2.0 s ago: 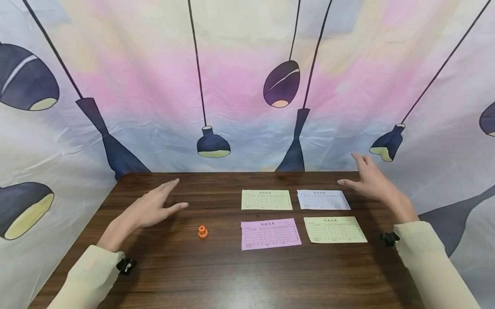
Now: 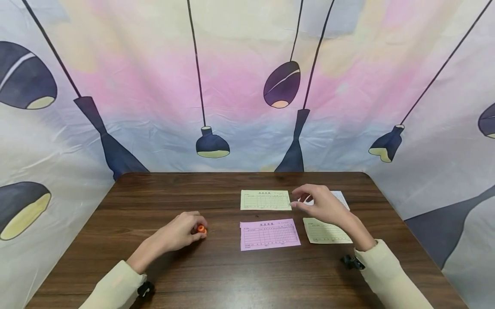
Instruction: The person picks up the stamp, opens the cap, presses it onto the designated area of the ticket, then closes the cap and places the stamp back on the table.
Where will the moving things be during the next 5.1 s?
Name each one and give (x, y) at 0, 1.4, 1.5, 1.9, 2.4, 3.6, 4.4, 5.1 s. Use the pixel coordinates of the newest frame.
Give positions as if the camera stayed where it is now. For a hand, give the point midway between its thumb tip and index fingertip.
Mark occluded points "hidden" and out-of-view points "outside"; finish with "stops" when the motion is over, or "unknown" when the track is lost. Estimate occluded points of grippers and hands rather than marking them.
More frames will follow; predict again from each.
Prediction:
small orange stamp: (201, 229) (223, 212) (225, 211) (230, 208) (235, 207) (235, 209) (229, 209) (218, 207)
round orange stamp cap: (203, 233) (231, 213) (232, 212) (237, 209) (241, 207) (242, 209) (245, 207) (246, 204)
left hand: (199, 234) (220, 214) (221, 213) (227, 210) (232, 209) (232, 211) (223, 211) (213, 209)
right hand: (286, 201) (245, 212) (243, 212) (240, 210) (238, 209) (234, 211) (237, 211) (237, 208)

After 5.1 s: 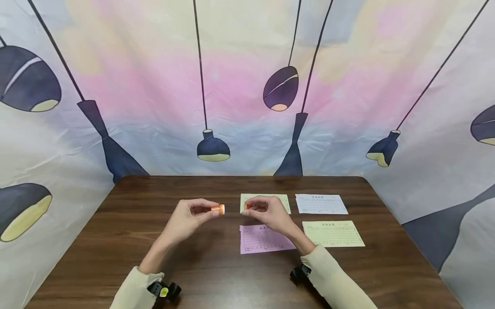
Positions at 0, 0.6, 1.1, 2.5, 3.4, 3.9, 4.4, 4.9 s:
small orange stamp: (218, 209) (211, 206) (209, 205) (207, 204) (207, 204) (209, 205) (209, 203) (212, 203)
round orange stamp cap: (246, 207) (232, 206) (219, 211) (212, 220) stops
left hand: (213, 211) (206, 208) (204, 206) (203, 205) (202, 205) (204, 206) (205, 204) (206, 203)
right hand: (237, 210) (223, 209) (211, 214) (203, 224) (204, 223) (210, 213) (220, 210) (237, 204)

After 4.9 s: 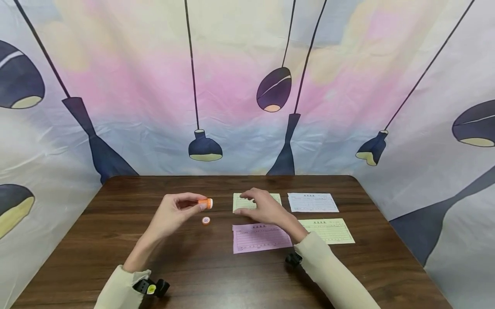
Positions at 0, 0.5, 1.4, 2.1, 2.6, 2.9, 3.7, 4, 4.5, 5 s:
small orange stamp: (206, 203) (211, 201) (225, 196) (240, 193) (250, 191) (254, 189) (266, 188) (269, 190) (272, 195) (274, 201)
left hand: (200, 204) (206, 201) (223, 197) (237, 194) (247, 192) (251, 190) (264, 189) (267, 191) (270, 197) (272, 204)
right hand: (231, 204) (245, 200) (270, 207) unknown

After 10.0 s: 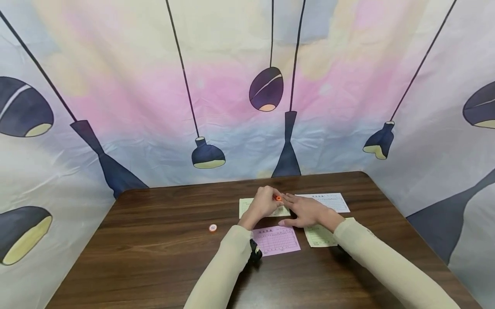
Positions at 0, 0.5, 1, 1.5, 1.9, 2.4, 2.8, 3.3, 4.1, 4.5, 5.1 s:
small orange stamp: (278, 198) (275, 200) (267, 201) (266, 201) (266, 201) (268, 201) (272, 202) (279, 201) (299, 195) (312, 192) (329, 196)
left hand: (277, 201) (273, 202) (265, 203) (264, 203) (264, 203) (267, 204) (270, 205) (278, 204) (298, 198) (312, 196) (328, 198)
right hand: (274, 212) (274, 209) (273, 210) (282, 205) (296, 202) (316, 205) (329, 206) stops

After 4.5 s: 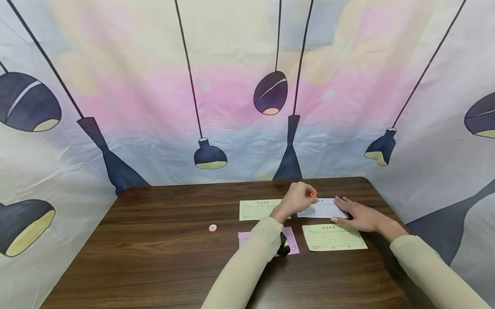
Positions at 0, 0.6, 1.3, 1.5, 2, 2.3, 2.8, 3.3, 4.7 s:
small orange stamp: (313, 195) (330, 200) (336, 201) (337, 202) stops
left hand: (313, 199) (328, 202) (335, 204) (337, 205) (337, 207) stops

